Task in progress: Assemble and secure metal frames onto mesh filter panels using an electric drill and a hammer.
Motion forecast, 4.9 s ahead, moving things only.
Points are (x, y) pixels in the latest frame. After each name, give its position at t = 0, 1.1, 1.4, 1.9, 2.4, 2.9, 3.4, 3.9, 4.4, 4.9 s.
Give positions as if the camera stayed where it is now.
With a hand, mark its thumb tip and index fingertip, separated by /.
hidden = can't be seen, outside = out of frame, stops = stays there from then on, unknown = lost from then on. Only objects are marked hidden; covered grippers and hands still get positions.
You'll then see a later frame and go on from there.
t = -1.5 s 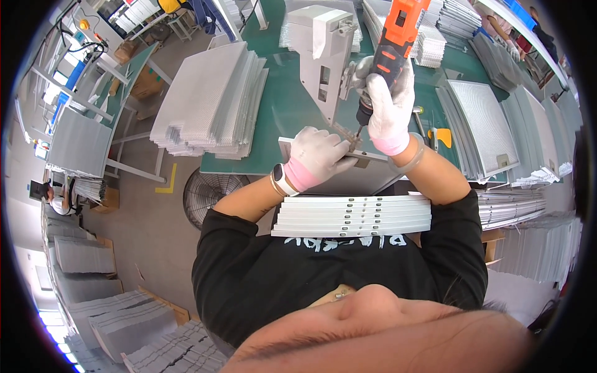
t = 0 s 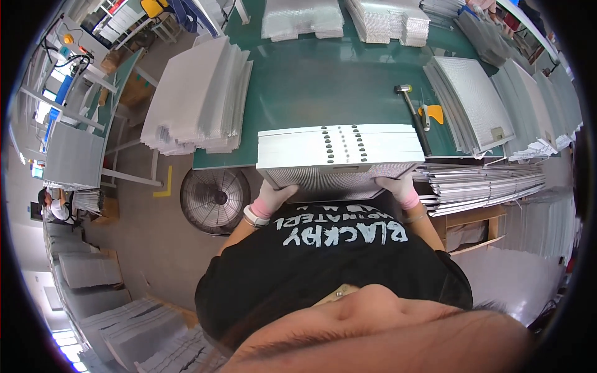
stack of framed mesh filters: (338, 160) (336, 90) (336, 76) (338, 73) (338, 73) (333, 74) (338, 75) stops
yellow-tipped mallet: (413, 116) (419, 103) (414, 100) (449, 79) (461, 87) (545, 91) (452, 95) (442, 98) (543, 111) (423, 127)
left hand: (295, 189)/(290, 169) (326, 71)/(362, 55) (343, 117)/(387, 68) (361, 116)/(398, 65) (364, 109)/(397, 64) (361, 109)/(394, 64) (365, 110)/(399, 64) (365, 106)/(397, 62) stops
right hand: (376, 182)/(381, 156) (408, 124)/(418, 108) (418, 130)/(419, 117) (450, 124)/(456, 96) (478, 154)/(476, 114) (517, 146)/(537, 99) (467, 163)/(474, 116) (469, 163)/(461, 116) (503, 164)/(524, 117) (439, 179)/(434, 135)

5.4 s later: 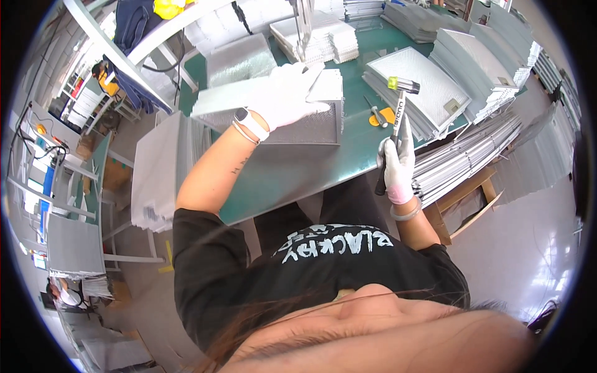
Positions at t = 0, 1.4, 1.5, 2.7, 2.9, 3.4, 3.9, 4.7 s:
stack of framed mesh filters: (272, 108) (270, 104) (270, 104) (281, 180) (278, 179) (278, 180) (311, 188) (304, 197)
yellow-tipped mallet: (397, 119) (349, 106) (365, 103) (340, 115) (344, 121) stops
left hand: (325, 106)/(318, 65) (311, 92)/(311, 59) (312, 92)/(311, 59) (280, 249)/(283, 243) (274, 256)/(272, 241) (259, 228)/(239, 208) (281, 236)/(267, 211) (277, 249)/(255, 211)
right hand: (387, 142)/(402, 113) (349, 133)/(364, 108) (357, 128)/(374, 106) (341, 135)/(342, 126) (328, 142)/(325, 145) (332, 186)/(323, 160) (362, 188)/(370, 128) (358, 201)/(348, 165)

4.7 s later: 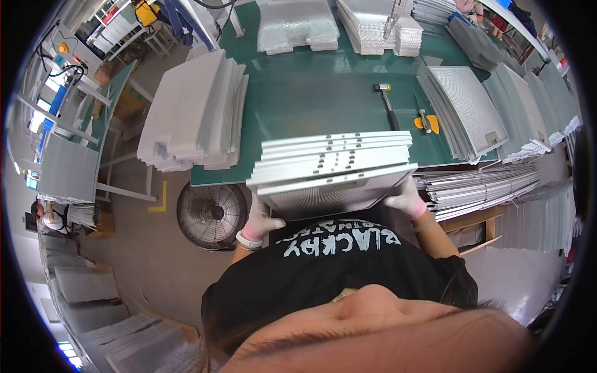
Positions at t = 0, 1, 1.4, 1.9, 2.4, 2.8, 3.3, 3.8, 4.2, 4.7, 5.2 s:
stack of framed mesh filters: (333, 175) (421, 179) (540, 128) (538, 108) (533, 103) (529, 95) (534, 100) stops
stack of framed mesh filters: (464, 112) (464, 112) (464, 112) (464, 112) (464, 112) (464, 112) (464, 112) (464, 110) (467, 110) (476, 113) (473, 114)
left hand: (290, 222)/(276, 175) (391, 197)/(412, 129) (479, 88)/outside (338, 126)/(332, 97) (338, 131)/(330, 106) (331, 138)/(324, 115) (390, 137)/(393, 122) (427, 74)/(420, 71) (433, 66)/(430, 70) (429, 76)/(432, 75) (407, 96)/(411, 69)
right hand: (386, 197)/(385, 157) (449, 223)/(473, 177) (553, 188)/(552, 176) (553, 129)/(550, 130) (550, 129)/(548, 135) (548, 126)/(553, 139) (476, 151)/(485, 155) (474, 153)/(478, 156) (483, 158)/(483, 157) (480, 174)/(489, 167) (462, 190)/(471, 172)

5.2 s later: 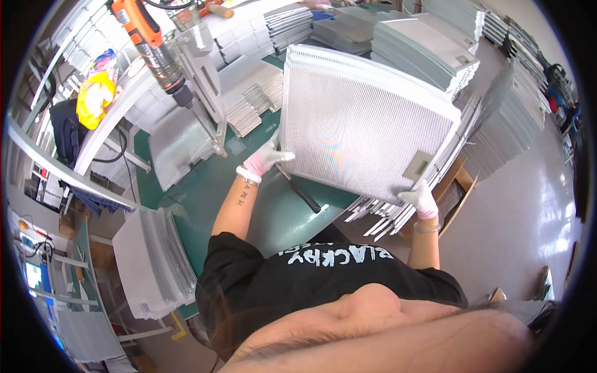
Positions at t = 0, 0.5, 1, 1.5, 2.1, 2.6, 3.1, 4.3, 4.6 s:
stack of framed mesh filters: (366, 126) (278, 247) (238, 259) (217, 237) (200, 230) (226, 218) (256, 199) hidden hidden
framed mesh filter panel: hidden (358, 129) (358, 129) (358, 129) (358, 129) (358, 129) (357, 132) (352, 135) (361, 143)
left hand: (293, 159)/(288, 124) (244, 258)/(233, 229) (221, 278)/(202, 259) (180, 275)/(156, 241) (169, 275)/(144, 234) unknown
right hand: (400, 196)/(400, 172) (347, 236)/(341, 220) (299, 229)/(290, 194) (309, 218)/(293, 181) (287, 201)/(284, 138) (284, 203)/(283, 145) (370, 117)/(379, 106) (387, 107)/(384, 99) (393, 115)/(390, 107)

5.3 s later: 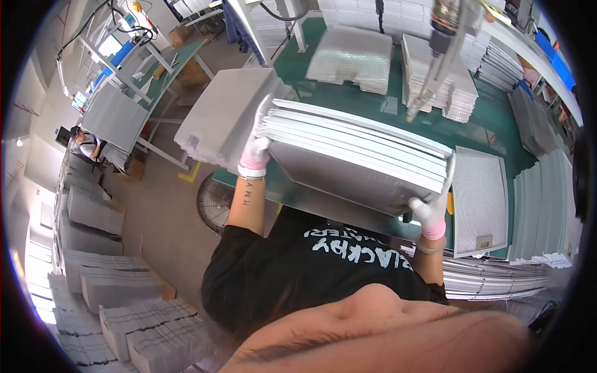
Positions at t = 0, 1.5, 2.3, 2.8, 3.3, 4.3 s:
stack of framed mesh filters: (353, 157) (342, 188) (331, 233) (314, 230) (314, 242) (307, 242)
left hand: (269, 141)/(272, 97) (271, 193)/(258, 134) (272, 237)/(266, 209) (260, 234)/(263, 217) (273, 236)/(268, 209) (258, 213)/(263, 213)
right hand: (412, 200)/(451, 153) (405, 233)/(418, 207) (383, 268)/(398, 242) (397, 259)/(431, 197) (324, 202)/(318, 178) (318, 215)/(320, 197)

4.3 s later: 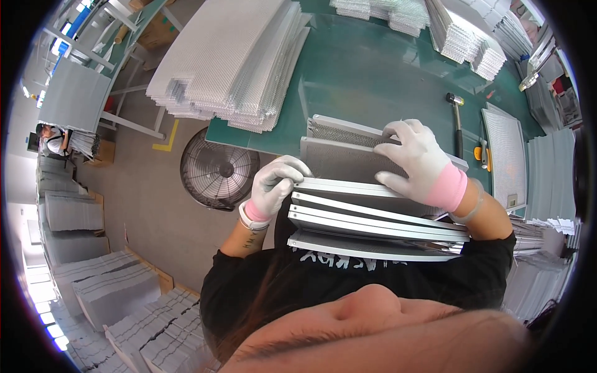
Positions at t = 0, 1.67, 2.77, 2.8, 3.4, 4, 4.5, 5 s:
stack of framed mesh filters: (373, 214) (365, 250) stops
framed mesh filter panel: hidden (367, 185) (345, 197) (343, 199) (338, 194) (348, 193) (346, 189) (339, 189)
left hand: (293, 182)/(300, 180) (312, 173)/(314, 170) (320, 194)/(317, 185) (321, 195)/(318, 185) (327, 195)/(307, 175) (315, 181)/(307, 172) (313, 179)/(309, 168) (319, 182)/(315, 170)
right hand: (385, 176)/(385, 152) (426, 183)/(406, 162) (379, 200)/(361, 191) (380, 201)/(362, 193) (360, 194)/(335, 182) (383, 195)/(372, 179) (372, 182)/(377, 176) (350, 185)/(355, 175)

